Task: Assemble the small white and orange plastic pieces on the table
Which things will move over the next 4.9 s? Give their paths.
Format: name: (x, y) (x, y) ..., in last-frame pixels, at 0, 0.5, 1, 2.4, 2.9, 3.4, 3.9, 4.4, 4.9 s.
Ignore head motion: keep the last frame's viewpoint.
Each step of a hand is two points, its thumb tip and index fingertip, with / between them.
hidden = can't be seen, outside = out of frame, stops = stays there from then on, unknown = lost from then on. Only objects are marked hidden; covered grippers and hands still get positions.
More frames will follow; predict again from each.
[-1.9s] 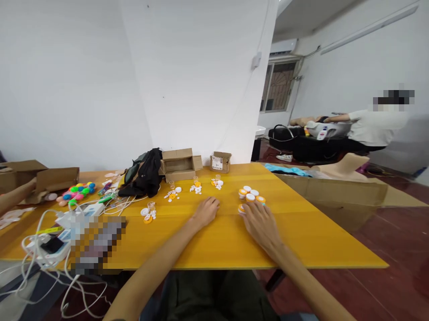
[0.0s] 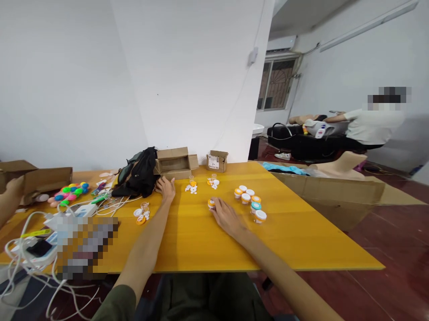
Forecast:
left hand: (168, 180)/(164, 178) (181, 194)/(182, 191) (197, 199)/(196, 195) (200, 198)/(200, 194) (210, 205)/(210, 200) (208, 201)/(207, 202) stops
right hand: (213, 209)/(208, 202) (213, 209)/(208, 203) (213, 209)/(208, 202) (209, 207)/(207, 199) (207, 208)/(207, 199) (206, 207)/(206, 201) stops

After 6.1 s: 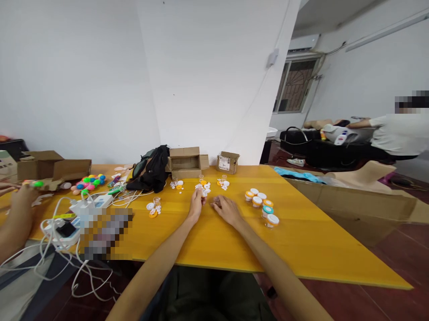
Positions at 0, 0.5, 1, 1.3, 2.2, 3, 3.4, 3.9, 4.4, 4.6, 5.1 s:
left hand: (203, 185)/(202, 195) (212, 192)/(208, 201) (211, 193)/(210, 205) (210, 192)/(209, 206) (210, 192)/(208, 203) (212, 195)/(211, 204) (214, 194)/(212, 205) (208, 190)/(208, 203) (212, 197)/(208, 198) (208, 199)/(207, 199) (218, 201)/(219, 200)

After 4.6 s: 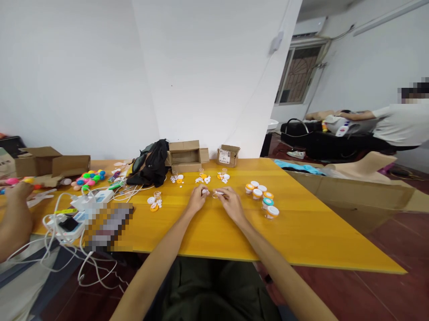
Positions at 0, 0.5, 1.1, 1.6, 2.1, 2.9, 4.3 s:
left hand: (209, 193)/(208, 192) (218, 194)/(219, 193) (218, 192)/(215, 190) (217, 193)/(214, 191) (217, 192)/(215, 190) (219, 192)/(216, 192) (215, 196)/(219, 197)

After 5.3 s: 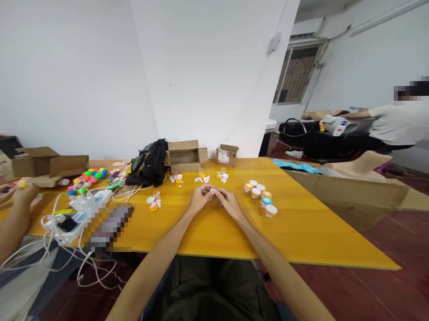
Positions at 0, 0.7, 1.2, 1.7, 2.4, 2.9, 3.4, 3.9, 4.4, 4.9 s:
left hand: (217, 191)/(216, 190) (219, 195)/(219, 192) (217, 195)/(217, 193) (211, 196)/(213, 198) (307, 300)/(305, 282) (239, 225)/(247, 213) (204, 199)/(208, 190) (210, 198)/(212, 200) (202, 195)/(207, 193) (205, 195)/(209, 191)
right hand: (213, 192)/(211, 195) (216, 189)/(218, 201) (216, 188)/(219, 200) (213, 191)/(217, 201) (213, 198)/(211, 198) (214, 195)/(209, 193) (216, 201)/(210, 197) (215, 195)/(212, 201) (219, 197)/(218, 201) (217, 192)/(213, 197)

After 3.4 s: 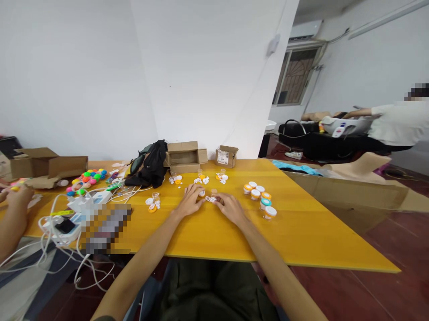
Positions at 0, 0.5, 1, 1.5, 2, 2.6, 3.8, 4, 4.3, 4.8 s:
round white plastic lid: (202, 193) (202, 193) (202, 193) (205, 193) (209, 195) (209, 198) (198, 190) (199, 193) (200, 194) hidden
round orange plastic cap: (208, 199) (208, 199) (208, 199) (208, 199) (208, 199) hidden (206, 207) stops
left hand: (204, 200)/(208, 191) (210, 199)/(211, 201) (202, 196)/(206, 194) (205, 196)/(208, 192) (212, 198)/(213, 197) (211, 202)/(210, 201) (198, 192)/(200, 193) (199, 195)/(200, 195) (199, 196)/(201, 191) (206, 206)/(208, 208)
right hand: (215, 202)/(209, 198) (214, 196)/(211, 202) (218, 198)/(217, 202) (216, 193)/(212, 198) (209, 199)/(206, 194) (205, 207)/(206, 200) (203, 210)/(204, 205) stops

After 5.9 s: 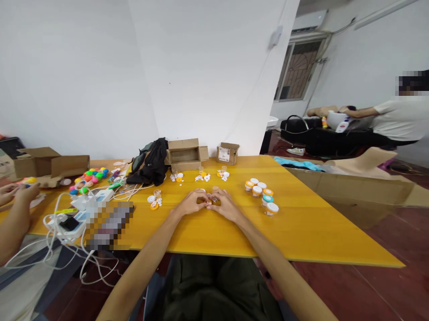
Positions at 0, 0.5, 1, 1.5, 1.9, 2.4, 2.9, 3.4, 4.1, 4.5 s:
left hand: (211, 204)/(210, 207) (210, 205)/(207, 207) (208, 201)/(205, 202) (200, 196)/(201, 198) (210, 204)/(210, 207) (210, 205)/(211, 206) (210, 205)/(209, 206) (210, 205)/(209, 206) (201, 198)/(201, 199) (200, 198)/(200, 199)

